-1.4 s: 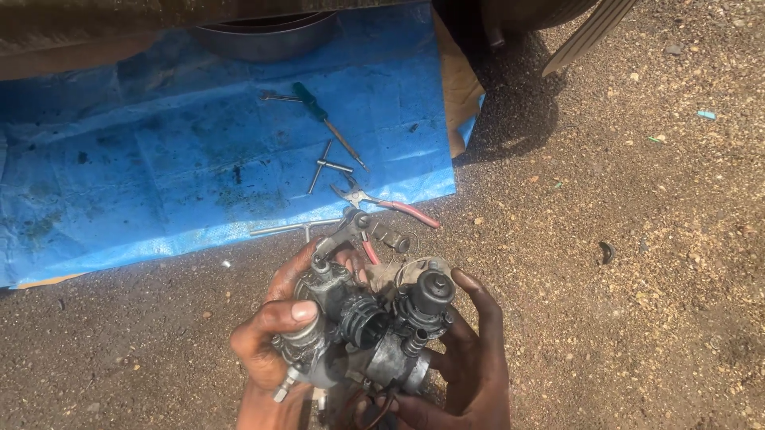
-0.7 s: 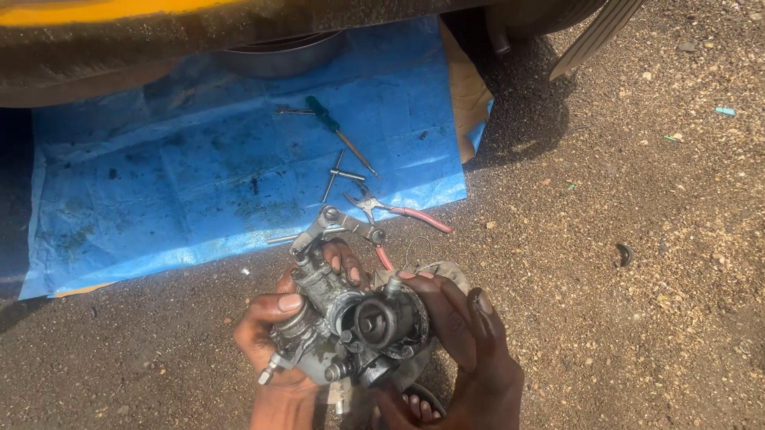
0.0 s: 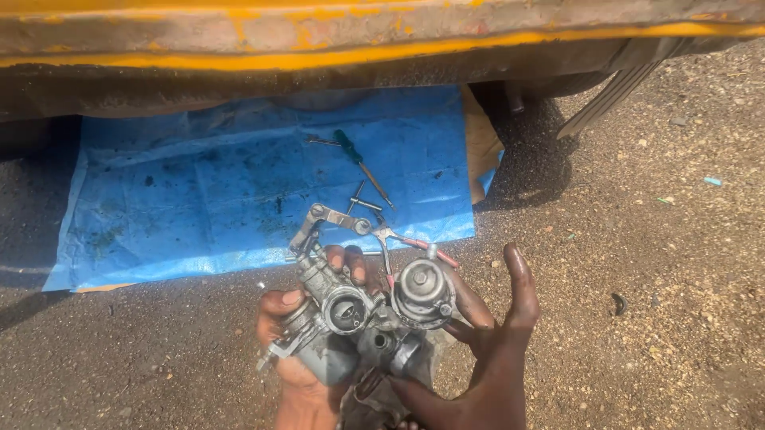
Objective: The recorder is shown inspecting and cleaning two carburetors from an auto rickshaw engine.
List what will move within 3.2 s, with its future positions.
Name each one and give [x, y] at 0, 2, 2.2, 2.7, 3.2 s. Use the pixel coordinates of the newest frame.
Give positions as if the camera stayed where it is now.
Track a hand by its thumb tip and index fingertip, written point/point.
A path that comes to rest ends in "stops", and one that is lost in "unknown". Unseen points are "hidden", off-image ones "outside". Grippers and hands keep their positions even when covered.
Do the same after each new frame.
carburetor with metal lever: [329, 317] [283, 313] [282, 318] [284, 313] [272, 307]
carburetor with red hose: [406, 320] hidden [512, 389] [439, 367] [460, 341]
left hand: [289, 293]/[335, 263] [237, 300]/[278, 266] [239, 302]/[281, 274] [243, 294]/[283, 259] [245, 273]/[270, 257]

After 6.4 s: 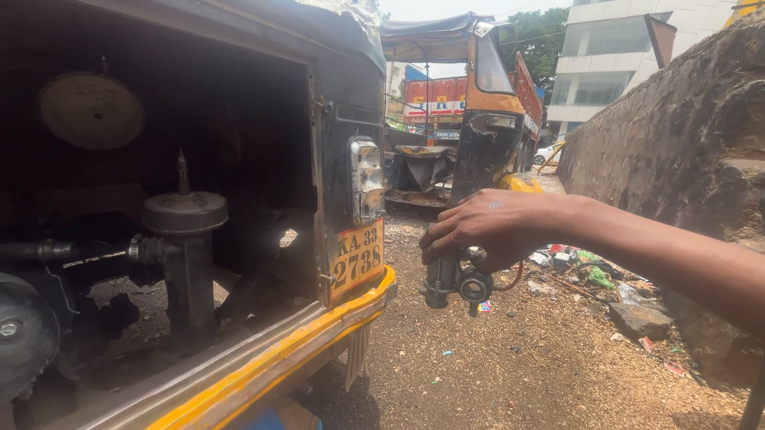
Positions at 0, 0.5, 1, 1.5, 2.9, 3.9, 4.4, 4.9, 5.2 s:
carburetor with red hose: [457, 277] [443, 357] outside outside outside outside outside outside outside
right hand: [481, 256]/[422, 259] [441, 374]/[431, 364] outside outside outside outside outside outside outside

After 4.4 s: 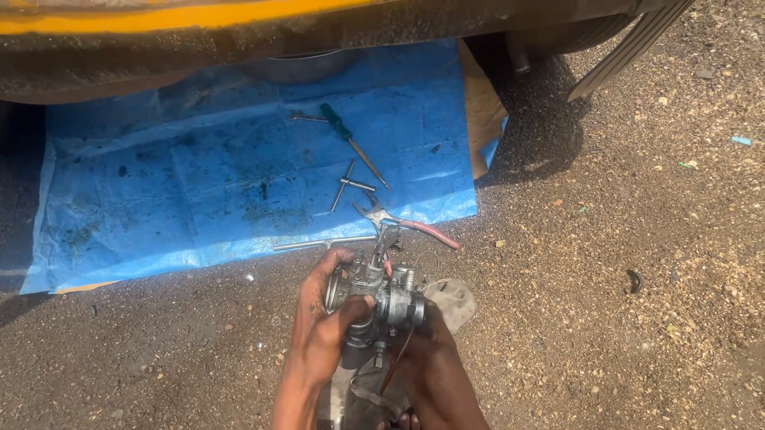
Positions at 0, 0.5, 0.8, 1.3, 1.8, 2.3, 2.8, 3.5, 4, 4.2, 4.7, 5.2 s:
carburetor with metal lever: [362, 301] [266, 197] [238, 193] stops
carburetor with red hose: [405, 305] [460, 326] [470, 322] [509, 319] [501, 334] [522, 344] [439, 323] [451, 325] [456, 295] [452, 300] [371, 261] [260, 240]
grey cloth rag: [382, 370] [382, 370] [382, 370] [449, 295] [489, 321] [455, 297] [424, 341] [424, 306] [435, 286] [411, 289] [326, 305] [228, 252]
left hand: [365, 299]/[361, 262] [283, 217]/[255, 192] [374, 267]/[379, 225] [406, 285]/[416, 275] [465, 355]/[486, 320] [413, 308]/[424, 295] [405, 294]/[441, 311] [435, 311]/[440, 288] [450, 320]/[434, 280] [451, 317]/[422, 275] [341, 250]/[358, 235] [220, 240]/[239, 228]
right hand: [398, 329]/[405, 298] [444, 340]/[441, 310] [460, 342]/[464, 316] [491, 354]/[526, 293] [486, 341]/[501, 290] [487, 370]/[529, 300] [420, 372]/[461, 293] [462, 339]/[470, 324] [468, 328]/[483, 317] [472, 328]/[480, 317] [452, 350]/[485, 325] unknown

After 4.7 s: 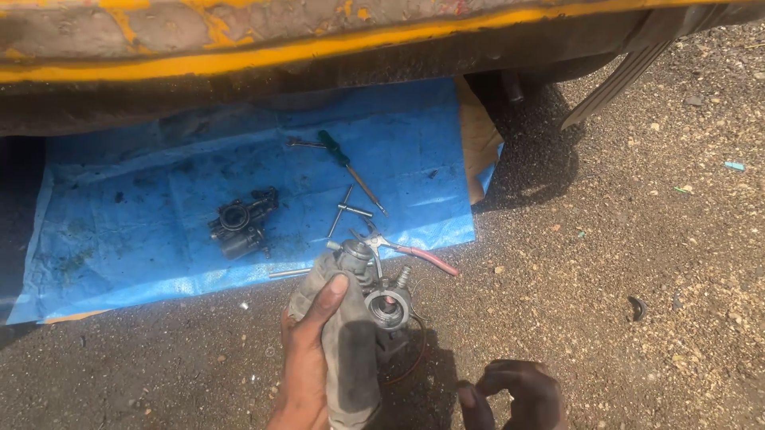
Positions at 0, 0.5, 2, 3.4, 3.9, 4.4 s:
carburetor with red hose: [375, 293] [264, 270] [328, 280] [387, 360] [382, 312] [392, 336]
grey cloth rag: [343, 340] [258, 316] [279, 313] [328, 360] [332, 334] [346, 353]
short T-handle socket wrench: [349, 209] [349, 209] [374, 263] [408, 313] [414, 299] [414, 294]
left hand: [347, 282]/[362, 267] [224, 270]/[244, 257] [321, 303]/[298, 253] [354, 332]/[377, 296] [377, 334]/[366, 285] [365, 316]/[370, 297]

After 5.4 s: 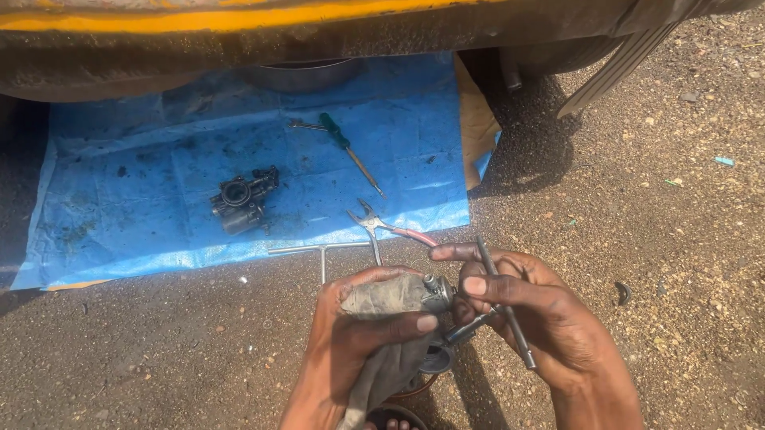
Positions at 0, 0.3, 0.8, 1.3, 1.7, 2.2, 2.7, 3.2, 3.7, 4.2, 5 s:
carburetor with red hose: [436, 320] [429, 308] [439, 304] [454, 301] [456, 289] [434, 267] [392, 258] [403, 274] [403, 292] [402, 290] [377, 261]
grey cloth rag: [388, 328] [382, 320] [393, 354] [413, 356] [412, 352] [425, 340] [392, 329] [388, 338] [384, 353] [375, 355] [370, 338]
short T-handle socket wrench: [493, 313] [480, 302] [448, 248] [460, 242] [463, 227] [503, 249] [475, 304] [477, 320] [475, 337] [470, 338] [476, 322]
left hand: [422, 325]/[422, 289] [418, 323]/[412, 279] [406, 275]/[429, 309] [410, 276]/[419, 279] [416, 301]/[431, 284] [439, 298]/[442, 281] [396, 297]/[381, 257] [409, 317]/[363, 249] [408, 333]/[372, 260] [408, 327]/[359, 252] [377, 299]/[349, 242]
right hand: [474, 275]/[452, 259] [477, 305]/[467, 277] [445, 235]/[427, 226] [505, 203]/[474, 224] [475, 196]/[459, 204] [511, 229]/[500, 236] [490, 314]/[474, 291] [500, 317]/[476, 313] [495, 329]/[471, 324] [485, 332]/[455, 309] [451, 334]/[459, 342]

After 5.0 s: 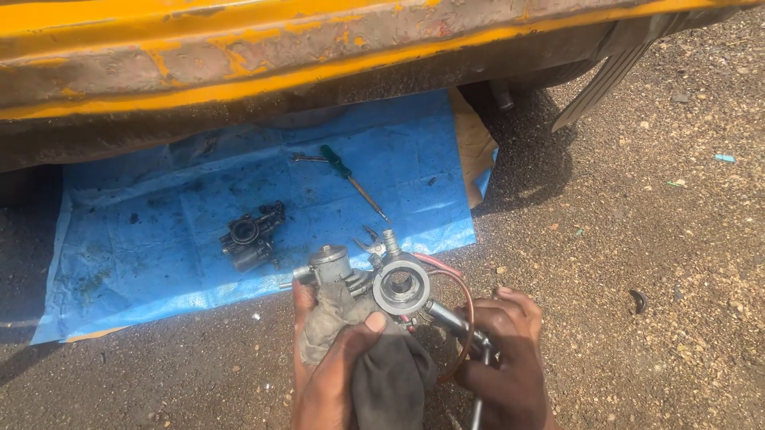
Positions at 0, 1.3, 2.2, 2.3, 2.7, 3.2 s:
carburetor with red hose: [375, 284] [385, 283] [383, 288] [385, 289] [394, 311] [333, 199]
grey cloth rag: [373, 361] [385, 354] [375, 347] [378, 346] [374, 351] [356, 273]
short T-handle socket wrench: [473, 338] [470, 348] [369, 217] [376, 213] stops
left hand: [376, 322]/[347, 266] [405, 350]/[376, 305] [395, 321]/[350, 273] [394, 324]/[353, 275] [402, 339]/[362, 293] [335, 229]/[342, 225]
right hand: [453, 352]/[461, 359] [470, 334]/[462, 338] [422, 318]/[418, 294] [423, 324]/[419, 298] [432, 341]/[433, 323] [439, 345]/[438, 338]

